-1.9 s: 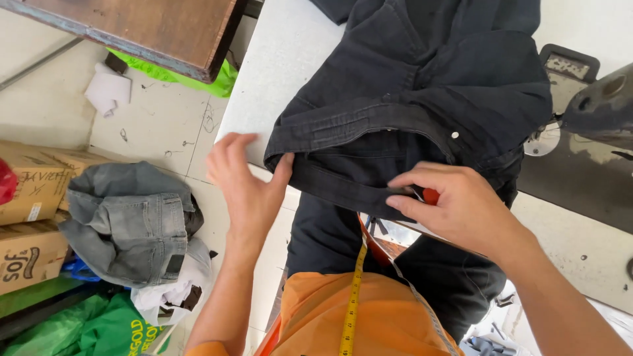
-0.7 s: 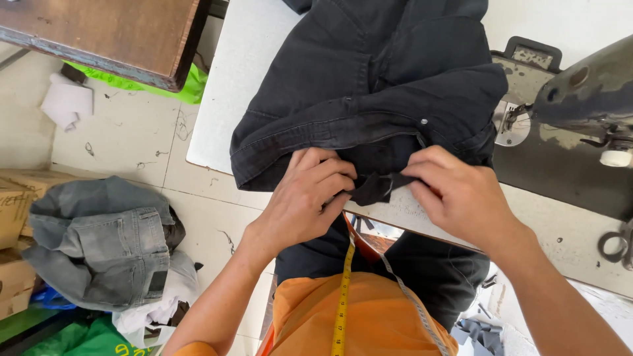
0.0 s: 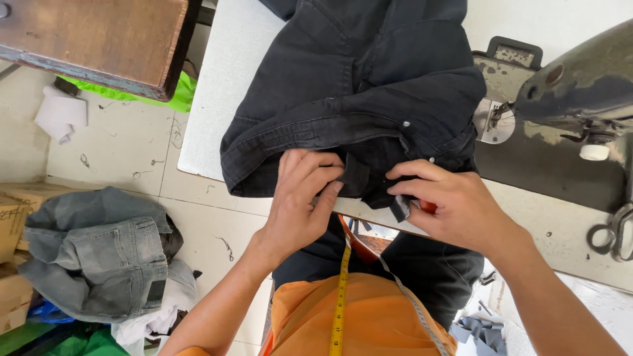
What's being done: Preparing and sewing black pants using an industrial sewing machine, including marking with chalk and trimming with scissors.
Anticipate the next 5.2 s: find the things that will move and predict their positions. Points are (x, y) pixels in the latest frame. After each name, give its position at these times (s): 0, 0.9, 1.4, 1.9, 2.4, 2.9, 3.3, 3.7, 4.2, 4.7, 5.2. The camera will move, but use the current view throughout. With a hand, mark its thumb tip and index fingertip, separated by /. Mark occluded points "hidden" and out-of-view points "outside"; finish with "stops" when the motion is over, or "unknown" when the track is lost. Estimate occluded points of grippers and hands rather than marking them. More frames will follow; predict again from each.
black pants: (356, 94) (364, 98) (363, 96) (364, 93) (366, 94) (362, 94) (358, 96) (358, 98) (358, 100) (359, 97) (379, 95)
red tailor's chalk: (425, 206) (414, 182) (408, 169) (402, 163) (409, 164) (434, 156) (401, 150) (378, 147) (373, 153) (382, 147) outside
left hand: (338, 180)/(343, 177) (321, 182)/(308, 149) (314, 181)/(298, 149) (332, 192)/(340, 182) (364, 193)/(369, 180) (385, 209)/(381, 176) (385, 209)/(382, 178) (385, 208)/(383, 179) (386, 212)/(387, 184) (386, 216)/(388, 186) (355, 206)/(356, 188)
right hand: (416, 203)/(392, 197) (383, 184)/(382, 182) (390, 180)/(390, 183) (388, 175)/(393, 180) (391, 175)/(397, 181) (447, 148)/(427, 165) (421, 166)/(418, 170) (394, 165)/(403, 184) (395, 172)/(399, 191) (400, 164)/(398, 188) outside

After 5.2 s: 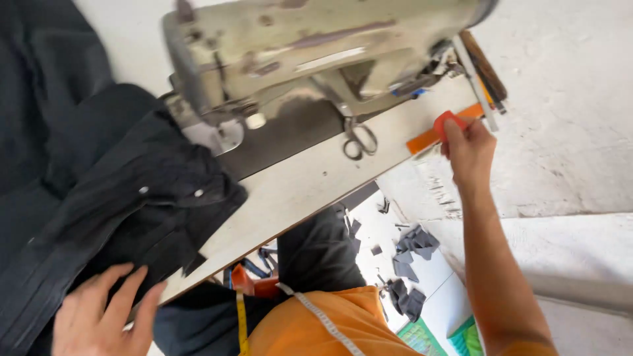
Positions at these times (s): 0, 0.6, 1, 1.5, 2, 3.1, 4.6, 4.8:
black pants: (84, 188) (50, 195) (12, 210) (54, 193) (58, 204) (67, 202) (53, 223) (54, 224)
red tailor's chalk: (449, 126) hidden hidden hidden hidden (444, 106) (444, 106) hidden
large metal scissors: (350, 124) (350, 124) (350, 124) (350, 124) (350, 124) (350, 124) (233, 246) (235, 247)
left hand: (161, 284)/(146, 271) (85, 289)/(101, 281) (130, 288)/(120, 282) (154, 252)/(152, 231) (159, 257)/(158, 251) (164, 244)/(177, 246) (158, 245)/(171, 243) (158, 245)/(171, 245)
right hand: (448, 122)/(446, 128) (357, 122)/(357, 130) (141, 243)/(128, 258) (187, 244)/(180, 233) (189, 246)/(178, 235) (250, 199)/(245, 193) (245, 289)/(266, 282) (249, 283)/(277, 281)

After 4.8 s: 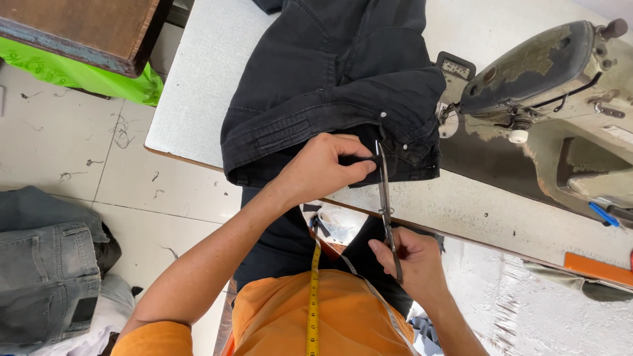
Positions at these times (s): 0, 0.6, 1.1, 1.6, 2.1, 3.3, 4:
black pants: (334, 94) (345, 91) (360, 79) (309, 84) (290, 107) (340, 275) (364, 257)
large metal scissors: (387, 211) (383, 207) (502, 217) (527, 199) stops
left hand: (374, 164)/(375, 171) (375, 167)/(378, 173) (432, 165)/(443, 141) (365, 115)/(338, 67) (394, 139)/(403, 125) (364, 205)/(364, 202) (396, 182)/(397, 196)
right hand: (373, 244)/(397, 262) (368, 242)/(395, 260) (475, 241)/(496, 274) (439, 209)/(453, 198) (389, 195)/(436, 158) (352, 244)/(387, 190) (406, 204)/(398, 190)

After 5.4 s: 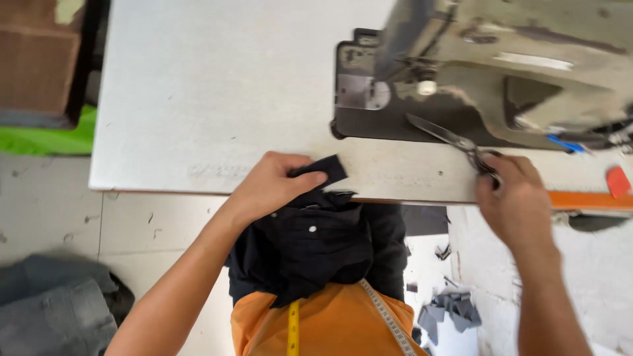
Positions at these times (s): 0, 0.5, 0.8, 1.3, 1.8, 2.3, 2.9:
black pants: (307, 237) (289, 243) (287, 242) (287, 244) (290, 244) (290, 254) outside
large metal scissors: (467, 147) (452, 162) (377, 226) (340, 209) (343, 217) (462, 146) outside
left hand: (320, 175)/(309, 187) (320, 173)/(312, 192) (322, 173)/(305, 192) (321, 175)/(303, 193) (322, 177)/(311, 194) (303, 191)/(282, 203) outside
right hand: (480, 176)/(481, 157) (467, 205)/(465, 190) (387, 276)/(392, 275) (343, 259)/(365, 250) (348, 252)/(377, 261) (448, 179)/(473, 197) (256, 280)/(234, 261)

